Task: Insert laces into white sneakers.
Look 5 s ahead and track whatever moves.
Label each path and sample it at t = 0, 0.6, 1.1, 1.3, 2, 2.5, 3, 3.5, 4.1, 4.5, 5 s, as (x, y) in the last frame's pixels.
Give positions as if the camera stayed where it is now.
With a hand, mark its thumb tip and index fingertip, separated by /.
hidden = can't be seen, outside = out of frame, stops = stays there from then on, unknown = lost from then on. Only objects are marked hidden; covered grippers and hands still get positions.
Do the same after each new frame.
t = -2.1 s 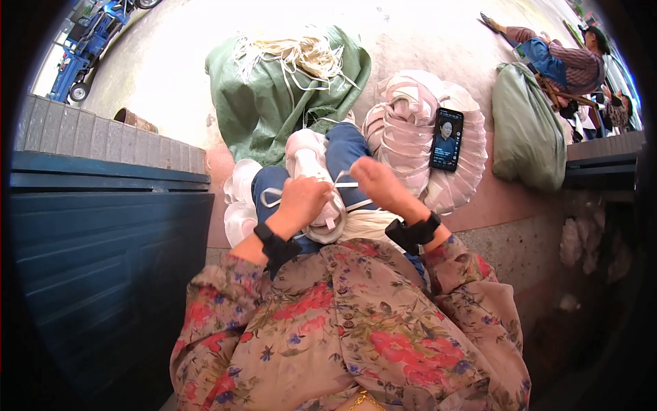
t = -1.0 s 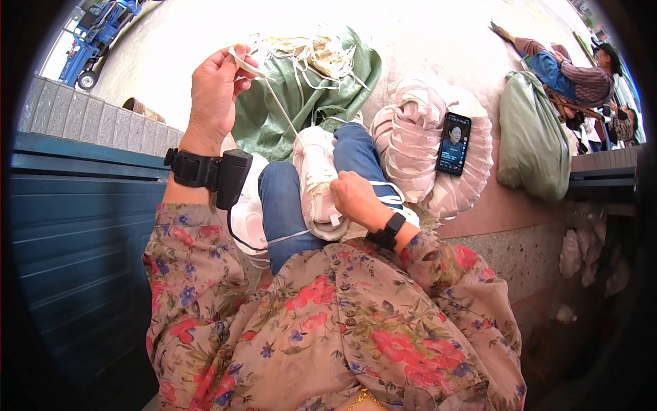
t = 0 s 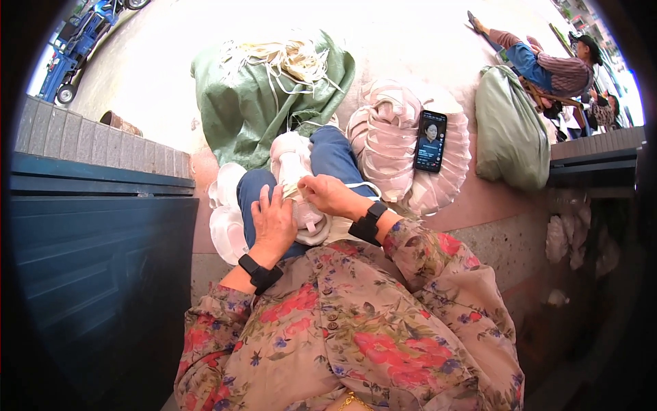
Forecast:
left hand: (287, 218)/(289, 202) (290, 213)/(293, 199) (289, 214)/(294, 200) (291, 211)/(295, 201) (155, 265)/(156, 273) (216, 225)/(215, 223) (286, 205)/(281, 204) (292, 216)/(289, 214) (292, 201)/(292, 200) (292, 201)/(290, 202) (294, 200)/(288, 209)
right hand: (308, 193)/(304, 187) (304, 194)/(307, 189) (304, 193)/(310, 190) (305, 195)/(309, 189) (336, 166)/(330, 157) (356, 166)/(353, 165) (324, 190)/(318, 184) (312, 181)/(321, 181) (310, 172)/(311, 168) (313, 178)/(311, 175) (308, 179)/(303, 173)

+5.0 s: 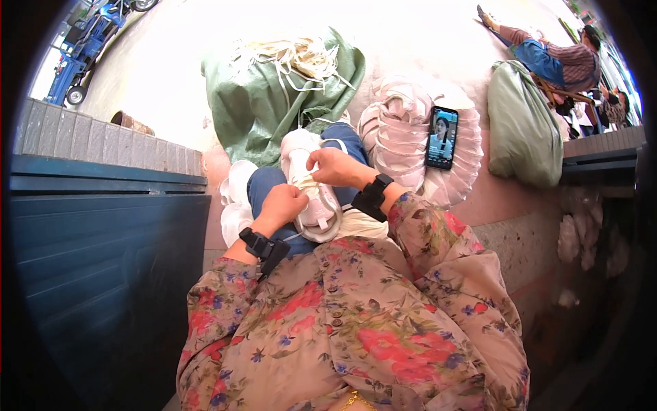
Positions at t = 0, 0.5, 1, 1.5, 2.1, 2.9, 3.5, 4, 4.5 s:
left hand: (304, 197)/(298, 206) (305, 203)/(300, 203) (301, 213)/(295, 213) (301, 213)/(298, 213) (286, 212)/(283, 214) (293, 210)/(292, 207) (312, 193)/(310, 194) (315, 205)/(312, 205) (314, 198)/(314, 196)
right hand: (318, 177)/(313, 171) (318, 151)/(317, 142) (330, 196)/(318, 186) (338, 194)/(323, 184) (336, 182)/(321, 173) (326, 189)/(318, 183) (333, 171)/(330, 162) (319, 189)/(317, 183) (317, 192)/(310, 190)

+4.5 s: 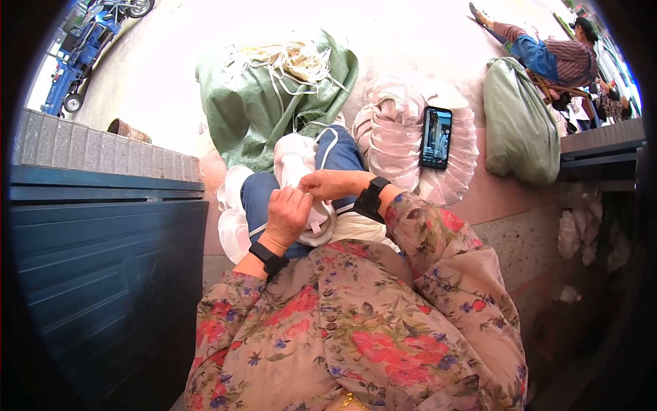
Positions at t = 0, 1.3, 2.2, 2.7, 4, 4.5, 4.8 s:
left hand: (307, 203)/(307, 200) (292, 215)/(288, 208) (232, 206)/(241, 206) (242, 222)/(235, 216) (255, 209)/(261, 209) (284, 213)/(284, 215) (287, 209)/(285, 209)
right hand: (310, 196)/(303, 195) (327, 183)/(316, 180) (334, 187)/(330, 182) (397, 144)/(386, 127) (363, 198)/(360, 194) (336, 206)/(334, 204) (337, 196)/(336, 194)

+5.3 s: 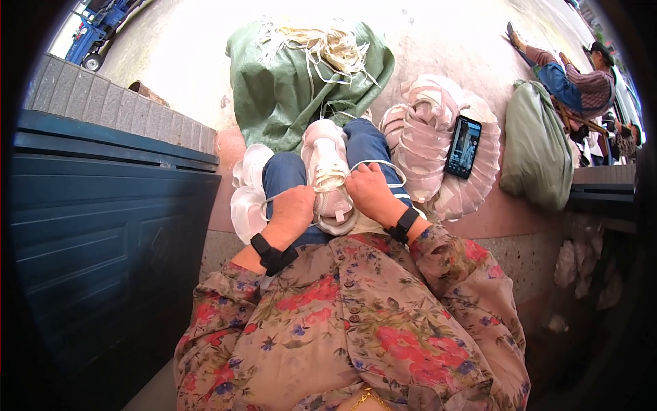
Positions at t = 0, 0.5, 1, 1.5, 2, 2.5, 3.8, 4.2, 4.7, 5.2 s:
white sneaker upper: (330, 177) (331, 177) (329, 176) (329, 174) (332, 179) (341, 182) (334, 168) (339, 165) (345, 215) (335, 176)
cream shoelace: (328, 182) (333, 180) (332, 182) (356, 173) (338, 169) (345, 170) (364, 200) (367, 204) (350, 191) (339, 182)
left hand: (309, 200)/(308, 199) (314, 197)/(311, 196) (313, 208)/(309, 201) (351, 155)/(353, 142) (345, 141)/(340, 123) (360, 146)/(348, 132) (353, 179)/(348, 173) (365, 168)/(355, 165) (370, 164)/(366, 161) (308, 178)/(314, 171)
right hand: (356, 188)/(353, 186) (358, 189)/(357, 189) (361, 190)/(361, 187) (357, 190)/(357, 187) (349, 196)/(348, 192) (358, 195)/(356, 190) (373, 193)/(370, 201) (370, 160)/(362, 170) (409, 92)/(382, 98) (439, 131)/(432, 136)

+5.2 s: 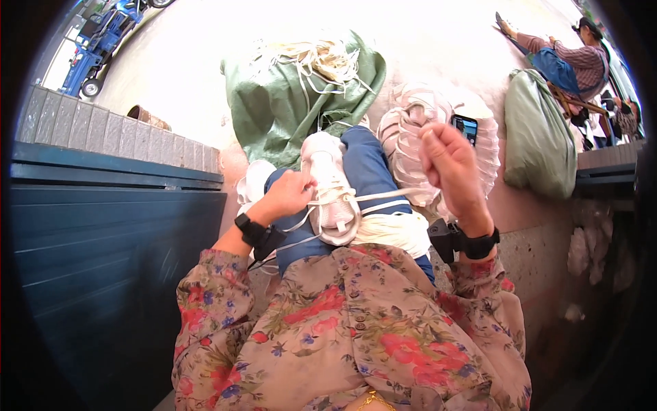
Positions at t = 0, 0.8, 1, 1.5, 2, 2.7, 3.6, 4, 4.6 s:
cream shoelace: (333, 195) (328, 191) (329, 191) (327, 198) (334, 198) (347, 177) (331, 199) stops
left hand: (305, 192)/(311, 184) (309, 210)/(309, 208) (313, 210)/(312, 208) (286, 203)/(288, 194) (307, 203)/(306, 199) (350, 225)/(357, 210) (242, 194)/(251, 197) (308, 221)/(311, 223) (309, 219)/(310, 221)
right hand: (424, 136)/(418, 142) (324, 210)/(323, 210) (323, 213)/(324, 214) (339, 228)/(335, 226) (451, 189)/(443, 192) (407, 134)/(397, 141) (438, 146)/(432, 149) (368, 205)/(367, 206) (362, 202)/(361, 198)

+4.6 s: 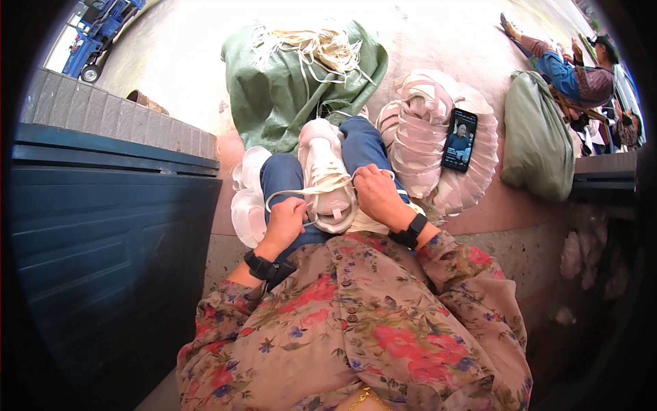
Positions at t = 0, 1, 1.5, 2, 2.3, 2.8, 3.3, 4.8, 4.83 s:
white sneaker upper: (248, 216) (248, 216) (248, 216) (248, 216) (248, 216) (248, 216) hidden (216, 200) (211, 197)
left hand: (306, 205)/(307, 208) (315, 205)/(309, 204) (314, 207)/(312, 205) (316, 210)/(315, 206) (321, 197)/(318, 194) (336, 161)/(334, 164) (270, 152)/(272, 150) (193, 211)/(193, 214) (188, 204)/(188, 208)
right hand: (360, 190)/(359, 186) (351, 195)/(352, 194) (348, 201)/(346, 198) (343, 196)/(343, 193) (330, 187)/(332, 186) (342, 163)/(341, 162) (357, 143)/(357, 140) (575, 187)/(577, 177) (570, 186)/(573, 173)

